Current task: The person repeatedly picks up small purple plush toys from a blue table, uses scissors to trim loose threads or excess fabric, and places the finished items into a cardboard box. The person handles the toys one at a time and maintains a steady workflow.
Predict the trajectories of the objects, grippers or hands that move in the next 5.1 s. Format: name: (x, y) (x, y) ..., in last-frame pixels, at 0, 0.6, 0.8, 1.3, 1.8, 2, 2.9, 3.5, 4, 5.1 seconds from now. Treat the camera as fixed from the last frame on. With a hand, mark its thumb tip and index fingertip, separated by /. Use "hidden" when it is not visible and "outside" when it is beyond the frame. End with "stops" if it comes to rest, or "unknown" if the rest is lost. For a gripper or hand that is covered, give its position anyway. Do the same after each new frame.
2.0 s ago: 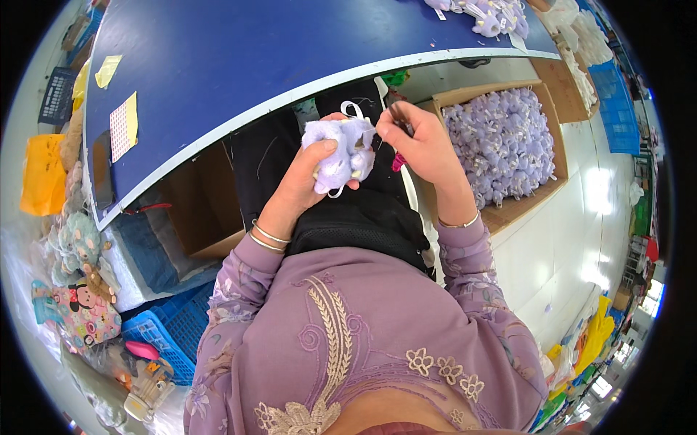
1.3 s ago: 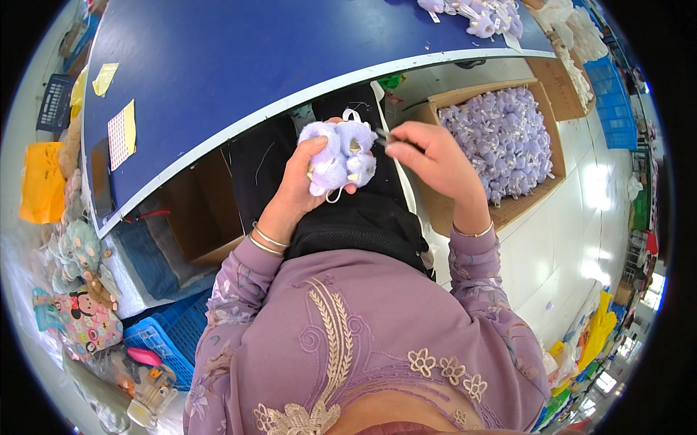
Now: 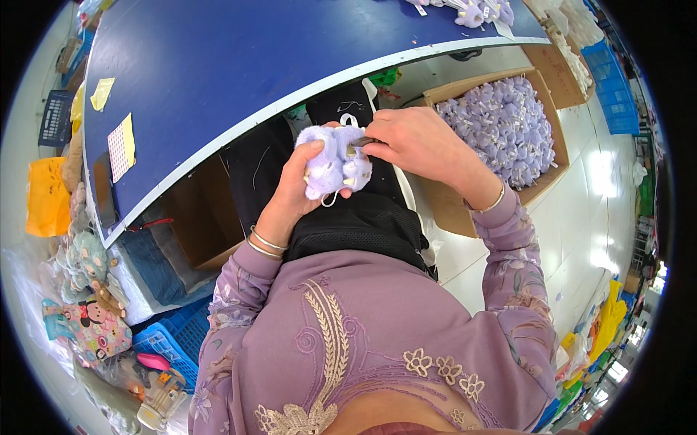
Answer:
thread snips with pink cord: (367, 140) (403, 122) (396, 124) (414, 111) (396, 134) (364, 145) (392, 116) (403, 110) (389, 156) (397, 150)
small purple plush toy: (351, 141) (355, 144) (355, 145) (355, 146) (360, 150) (356, 153) (353, 152) (359, 158) (361, 156) (371, 152)
small purple plush toy: (356, 172) (357, 176) (357, 176) (356, 177) (360, 178) (358, 182) (358, 181) (356, 190) stops
small purple plush toy: (321, 165) (322, 168) (321, 168) (322, 170) (331, 176) (332, 179) (332, 184) (339, 198) (341, 198) (344, 200)
left hand: (318, 139)/(344, 129) (317, 142)/(346, 129) (319, 142)/(346, 130) (319, 143)/(346, 130) (337, 151)/(356, 134) (340, 155)/(356, 135) (331, 148)/(357, 137) (350, 165)/(361, 150) (354, 162)/(361, 151) (362, 165)/(366, 154)
right hand: (370, 150)/(379, 142) (383, 138)/(387, 130) (375, 140)/(375, 124) (390, 104)/(392, 107) (379, 137)/(378, 129) (353, 152)/(349, 141) (373, 126)/(374, 134) (383, 109)/(377, 118) (391, 160)/(404, 165) (381, 160)/(380, 145)

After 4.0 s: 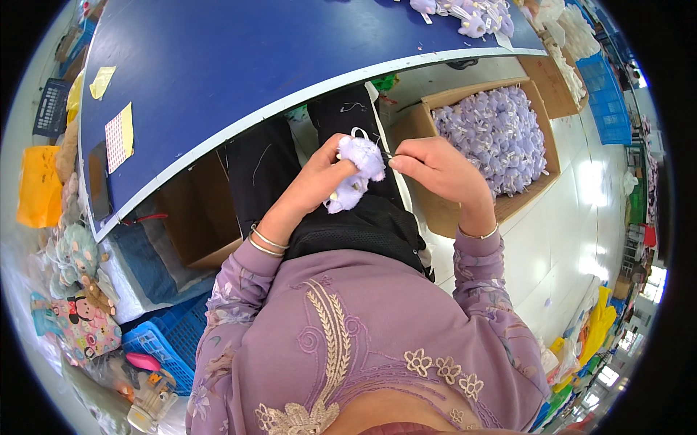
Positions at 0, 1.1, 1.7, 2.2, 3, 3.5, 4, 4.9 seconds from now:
thread snips with pink cord: (392, 157) (398, 151) (397, 150) (388, 131) (392, 150) (389, 168) (393, 163) (384, 151)
small purple plush toy: (363, 157) (373, 153) (362, 147) (372, 146) hidden hidden hidden hidden
small purple plush toy: (356, 186) (358, 187) (360, 181) (359, 180) (353, 157) (374, 148) (377, 139) hidden
small purple plush toy: (342, 197) (345, 199) (339, 187) (341, 188) (329, 175) (331, 173) (339, 180) (353, 141)
left hand: (357, 162)/(363, 151) (364, 165)/(367, 155) (350, 147)/(363, 137) (350, 144)/(366, 143) (326, 143)/(348, 121) (328, 158)/(342, 127) (346, 146)/(356, 149) (338, 145)/(348, 119)
right hand: (394, 161)/(406, 166) (383, 161)/(382, 146) (376, 160)/(377, 140) (386, 144)/(381, 150) (384, 155)/(381, 142) (384, 143)/(364, 158) (386, 132)/(371, 146) (361, 157)/(359, 150)

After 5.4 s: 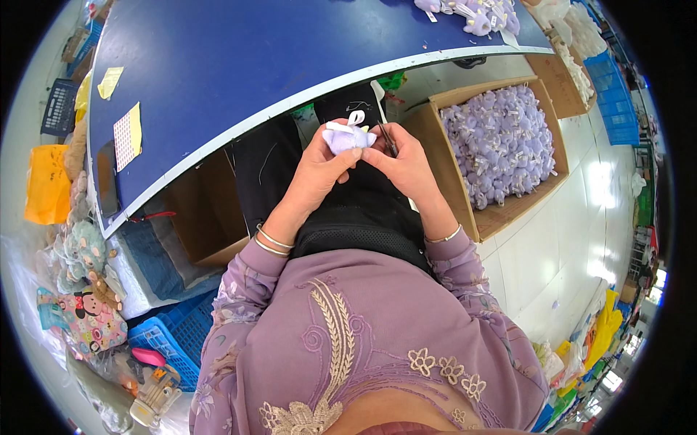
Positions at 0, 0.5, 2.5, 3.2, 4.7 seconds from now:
thread snips with pink cord: (387, 139) (373, 134) (444, 12) (450, 16) (377, 146)
small purple plush toy: hidden hidden (424, 0) (425, 2) (352, 135)
small purple plush toy: hidden hidden outside (279, 7) (312, 142)
left hand: (358, 149)/(350, 122) (362, 155)/(357, 128) outside (287, 15)/(271, 2) (332, 144)/(348, 125)
right hand: (364, 151)/(371, 140) (353, 141)/(363, 133) (436, 10)/(431, 16) (439, 11)/(432, 18) (345, 151)/(356, 137)

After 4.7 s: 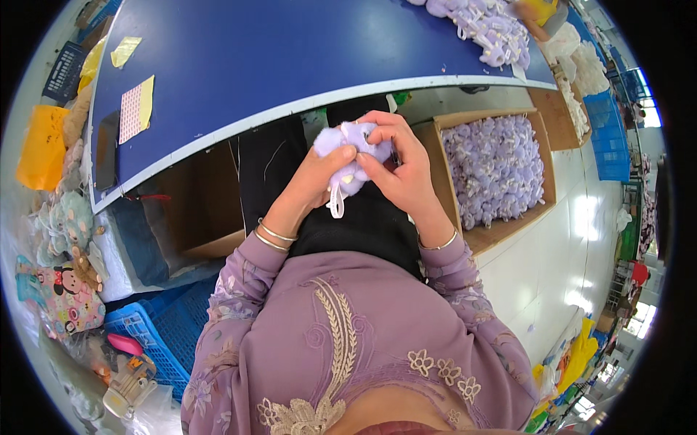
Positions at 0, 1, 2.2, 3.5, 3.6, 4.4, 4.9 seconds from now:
thread snips with pink cord: (393, 156) (391, 153) (422, 136) (387, 167) (386, 165) (426, 140) (404, 158)
small purple plush toy: (370, 141) (362, 159) (361, 162) (364, 167) (364, 166) (366, 170) (375, 160)
small purple plush toy: (346, 179) (342, 189) (341, 192) (346, 197) (345, 196) (346, 198) (351, 192)
small purple plush toy: (330, 142) (329, 157) (326, 158) (330, 163) (329, 162) (331, 164) (337, 159)
left hand: (352, 147)/(365, 132) (352, 163)/(354, 143) (347, 171)/(352, 144) (351, 180)/(355, 148) (351, 180)/(354, 148) (351, 183)/(356, 152) (359, 173)/(360, 148)
right hand: (362, 156)/(375, 144) (373, 146)/(373, 143) (417, 128)/(407, 134) (381, 168)/(392, 180) (380, 167)/(390, 179) (407, 132)/(410, 137) (381, 171)/(389, 164)

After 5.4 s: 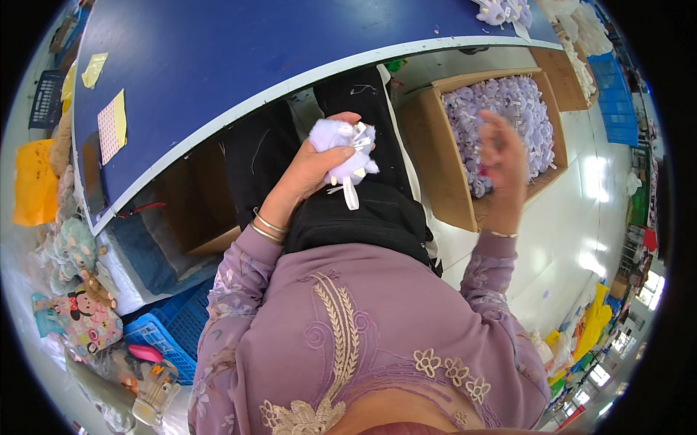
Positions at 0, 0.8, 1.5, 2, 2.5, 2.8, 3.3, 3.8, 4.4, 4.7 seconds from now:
thread snips with pink cord: (495, 141) (396, 128) (380, 121) (406, 127) (436, 125) (379, 135) (397, 121) (404, 118) (400, 122) (401, 129)
small purple plush toy: (351, 167) (373, 134) (362, 135) (387, 136) hidden hidden hidden hidden hidden hidden
small purple plush toy: (360, 137) (340, 132) (344, 162) (350, 163) (354, 134) (353, 131) (364, 133) (370, 128) (367, 141) (360, 140)
small purple plush toy: (328, 135) (312, 121) (327, 138) (332, 136) (326, 126) (322, 129) (327, 133) (335, 141) (345, 158) (343, 157)
left hand: (352, 150)/(357, 118) (320, 114)/(340, 107) (351, 141)/(351, 138) (352, 136)/(353, 140) (327, 107)/(354, 111) (334, 116)/(351, 109) (343, 131)/(348, 118) (355, 141)/(352, 127) (372, 163)/(369, 117) (370, 158)/(365, 124)
right hand: (495, 119)/(478, 118) (370, 140)/(370, 124) (369, 121)/(362, 139) (390, 129)/(391, 129) (413, 136)/(418, 113) (354, 149)/(361, 127) (377, 135)/(375, 138) (380, 129)/(382, 135) (376, 129)/(379, 138) (389, 128)/(389, 132)

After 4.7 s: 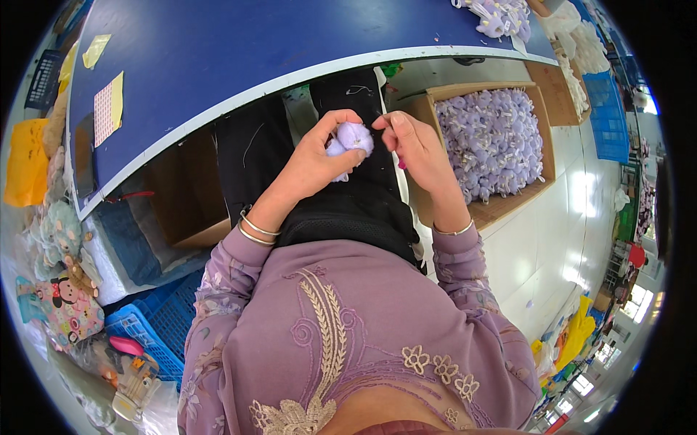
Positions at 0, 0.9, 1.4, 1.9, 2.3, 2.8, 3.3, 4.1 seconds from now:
thread snips with pink cord: (394, 130) (385, 142) (385, 143) (381, 141) (382, 142) (422, 136) (381, 147) (421, 135)
small purple plush toy: (354, 138) (351, 136) (353, 136) (354, 139) (355, 143) (357, 147) (355, 148) (362, 150)
left hand: (363, 156)/(360, 123) (364, 154)/(359, 123) (365, 155)/(361, 124) (369, 156)/(364, 127) (368, 158)/(364, 132) (366, 160)/(362, 137) (369, 162)/(364, 140) (368, 167)/(370, 136)
right hand: (383, 128)/(382, 133) (377, 150)/(385, 146) (376, 150)/(383, 148) (373, 148)/(376, 152) (373, 147)/(375, 152) (414, 122)/(407, 136) (377, 153)/(389, 161) (420, 119)/(402, 132)

